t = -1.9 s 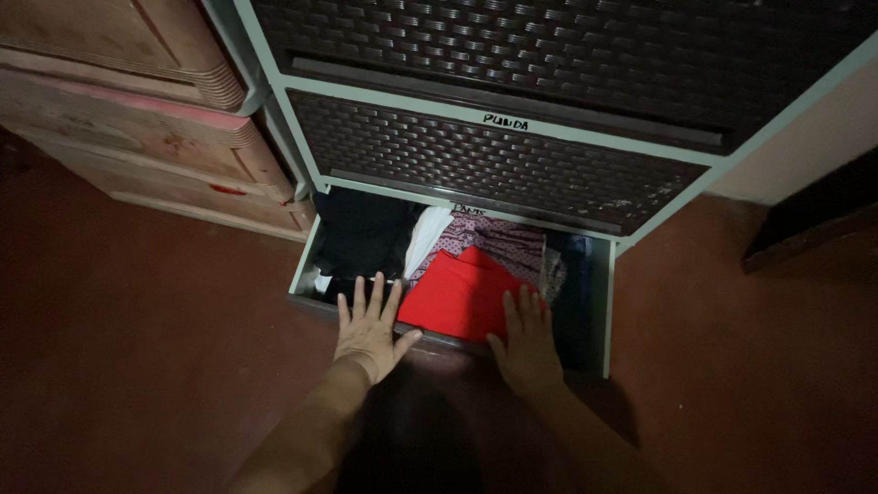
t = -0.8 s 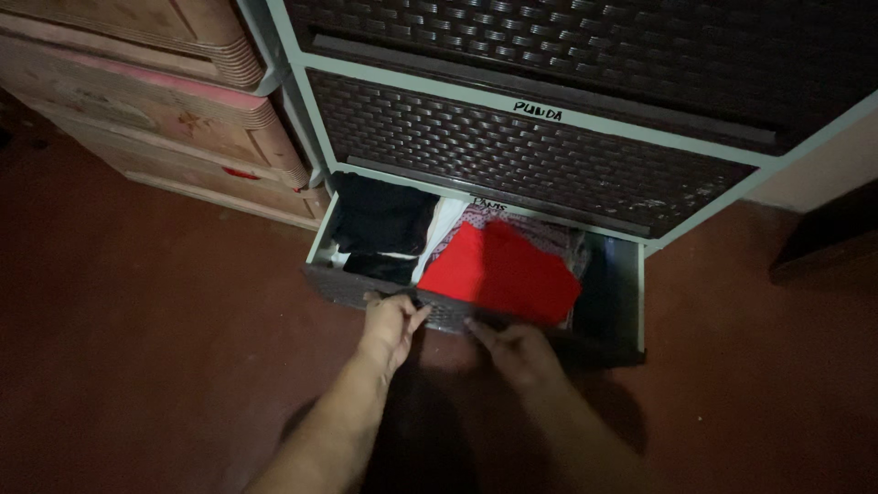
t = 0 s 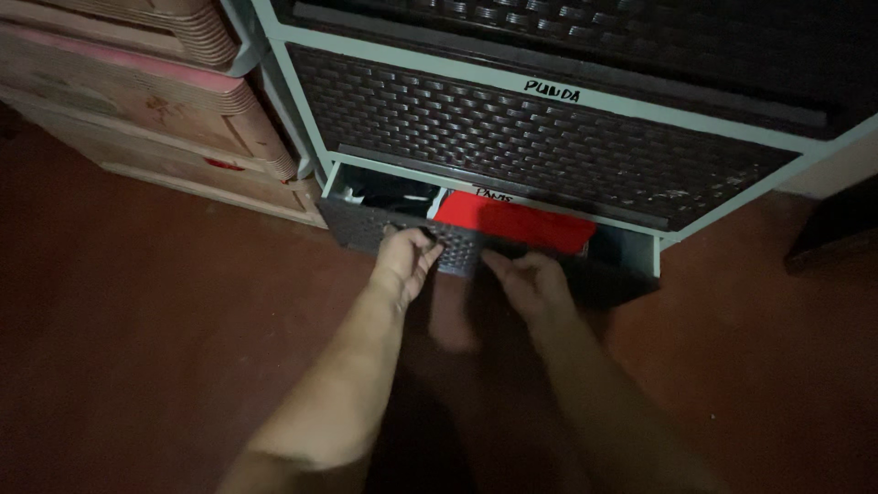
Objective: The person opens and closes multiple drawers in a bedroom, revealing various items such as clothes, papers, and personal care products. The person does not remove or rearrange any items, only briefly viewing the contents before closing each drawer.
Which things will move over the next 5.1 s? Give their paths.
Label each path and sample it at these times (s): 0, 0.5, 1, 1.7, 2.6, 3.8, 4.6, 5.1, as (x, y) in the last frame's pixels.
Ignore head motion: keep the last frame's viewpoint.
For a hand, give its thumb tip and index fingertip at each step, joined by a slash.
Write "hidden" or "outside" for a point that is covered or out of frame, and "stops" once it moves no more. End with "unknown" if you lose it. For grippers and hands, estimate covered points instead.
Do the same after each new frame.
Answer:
dark woven drawer labeled PANTS: (483, 250) (479, 220) (463, 218) (443, 232) stops
left hand: (424, 241)/(406, 219) (435, 208)/(412, 185) (436, 207)/(415, 176) (380, 184)/(404, 184) outside/(150, 226) unknown
right hand: (519, 262)/(503, 240) (514, 231)/(499, 216) (504, 223)/(498, 209) (517, 199)/(490, 193) (461, 211)/(352, 225) unknown

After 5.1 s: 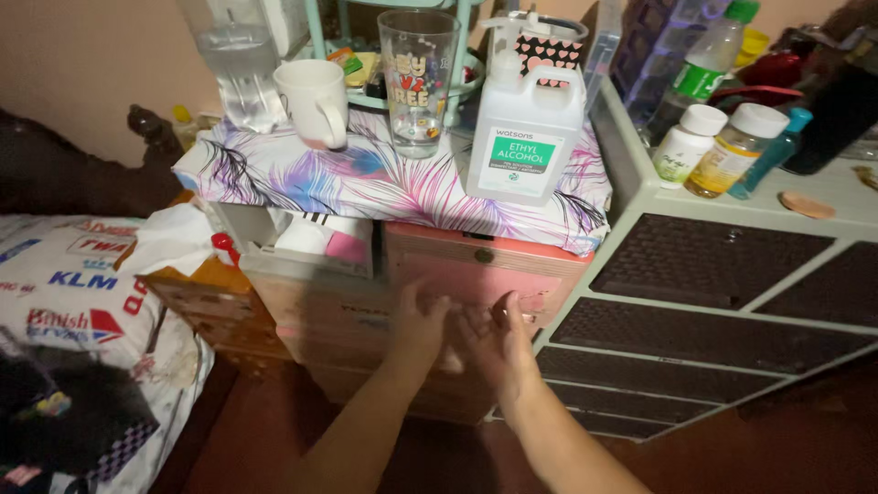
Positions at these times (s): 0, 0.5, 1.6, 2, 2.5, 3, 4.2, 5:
small pink drawer with lock: (483, 281) (486, 279) (489, 359) (493, 386) (492, 394) (490, 419) stops
left hand: (446, 298)/(428, 278) (438, 241)/(430, 198) (430, 240)/(426, 207) (452, 369)/(419, 298) (394, 418)/(342, 366) (407, 423)/(361, 362) (443, 454)/(418, 381) (440, 451)/(423, 380)
right hand: (517, 296)/(489, 297) (506, 288)/(478, 287) (513, 412)/(479, 402) (487, 448)/(480, 443) (479, 457)/(484, 454) (518, 491)/(528, 445) (520, 461)/(540, 411) (512, 470)/(539, 413)

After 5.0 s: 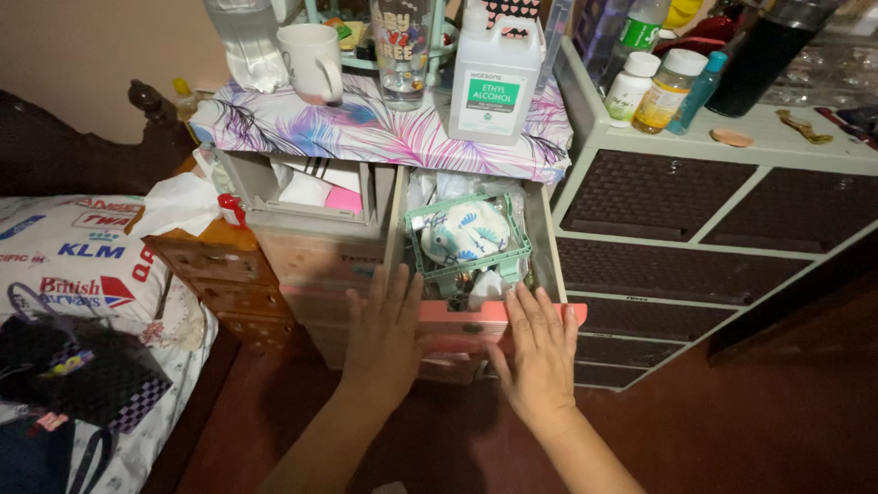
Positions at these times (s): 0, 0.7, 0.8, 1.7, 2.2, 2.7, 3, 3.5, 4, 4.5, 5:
small pink drawer with lock: (476, 310) (475, 292) (475, 285) (465, 228) (463, 222) (459, 216) (458, 213) (456, 217) (456, 216) (465, 216) (465, 216)
left hand: (432, 341)/(416, 278) (419, 305)/(415, 246) (420, 298)/(415, 238) (415, 203)/(415, 158) (412, 184)/(415, 149) (410, 173)/(418, 151) (412, 172)/(418, 152) (414, 175)/(419, 153) (404, 202)/(416, 154) (380, 248)/(369, 208) (344, 291)/(355, 290)
right hand: (492, 347)/(513, 293) (491, 319)/(518, 264) (488, 310)/(517, 255) (512, 217)/(510, 171) (495, 206)/(512, 160) (494, 198)/(508, 164) (490, 193)/(508, 164) (494, 196)/(512, 166) (495, 211)/(506, 166) (445, 292)/(463, 252) (440, 288)/(436, 297)

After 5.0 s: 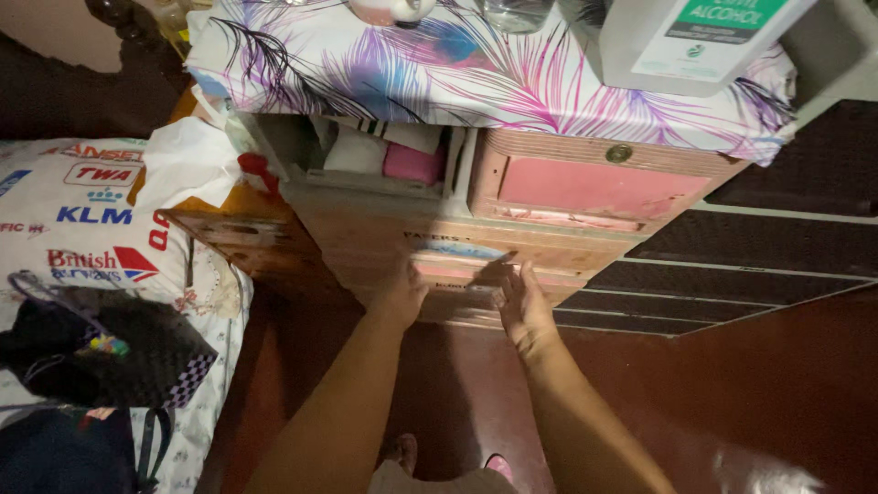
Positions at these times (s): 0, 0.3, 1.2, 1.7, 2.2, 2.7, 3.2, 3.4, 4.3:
wide peach drawer labeled PAPERS: (457, 252) (457, 253) (456, 256) (457, 266) (461, 264) (456, 275) (454, 298) (456, 309) (454, 320)
left hand: (409, 267)/(417, 262) (391, 240)/(411, 250) (386, 246)/(399, 268) (409, 315)/(413, 296) (425, 268)/(425, 238) (416, 279)/(418, 266) (414, 337)/(414, 318) (420, 354)/(417, 331) (418, 372)/(415, 349)
right hand: (530, 264)/(515, 267) (536, 250)/(507, 259) (528, 262)/(506, 259) (500, 294)/(488, 285) (499, 281)/(510, 254) (498, 302)/(507, 282) (509, 351)/(508, 324) (508, 371)/(508, 345) (498, 387)/(509, 370)

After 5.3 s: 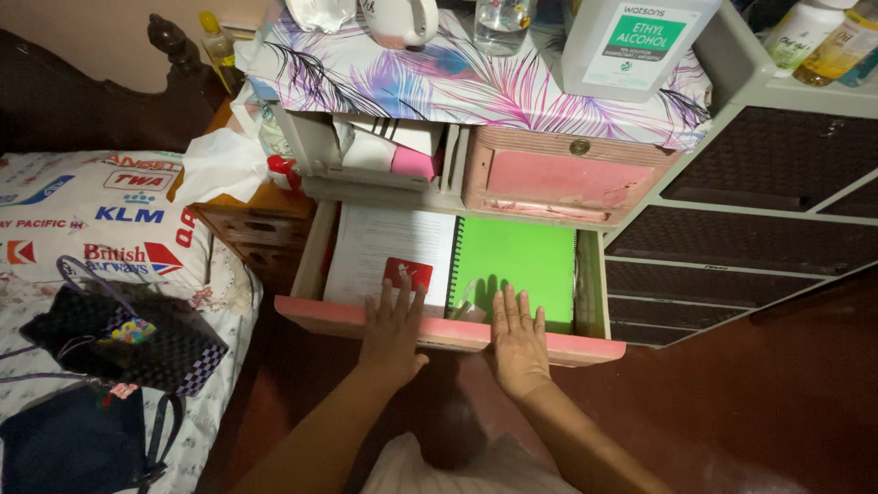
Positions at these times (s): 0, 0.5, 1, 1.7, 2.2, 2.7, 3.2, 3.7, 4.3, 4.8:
wide peach drawer labeled PAPERS: (450, 294) (450, 294) (450, 294) (450, 294) (454, 292) (454, 286) (453, 263) (456, 251) stops
left hand: (426, 362)/(419, 285) (423, 360)/(419, 286) (426, 350)/(420, 288) (393, 353)/(327, 326) (400, 335)/(326, 325) (407, 321)/(330, 313) (388, 271)/(374, 256) (382, 260)/(380, 242) (386, 247)/(379, 233) (379, 243)/(371, 231)
right hand: (504, 345)/(503, 290) (504, 347)/(501, 291) (496, 350)/(504, 297) (550, 386)/(592, 350) (523, 384)/(567, 349) (531, 361)/(575, 331) (531, 320)/(569, 286) (532, 284)/(569, 253) (531, 272)/(571, 245) (528, 266)/(570, 242)

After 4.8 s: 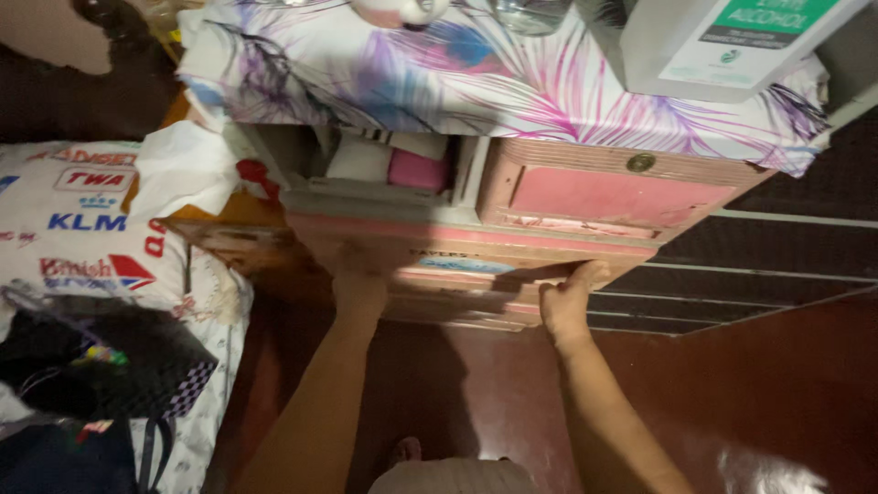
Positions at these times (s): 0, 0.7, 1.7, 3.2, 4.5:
wide peach drawer labeled PAPERS: (464, 262) (445, 257) (455, 268) (473, 256) (473, 256)
left hand: (374, 262)/(364, 246) (294, 214)/(286, 207) (314, 228)/(299, 214) (408, 299)/(417, 304) (452, 315)/(456, 306)
right hand: (548, 284)/(597, 255) (486, 271)/(497, 257) (494, 259)/(495, 270) (509, 304)/(482, 299) (486, 332)/(487, 311)

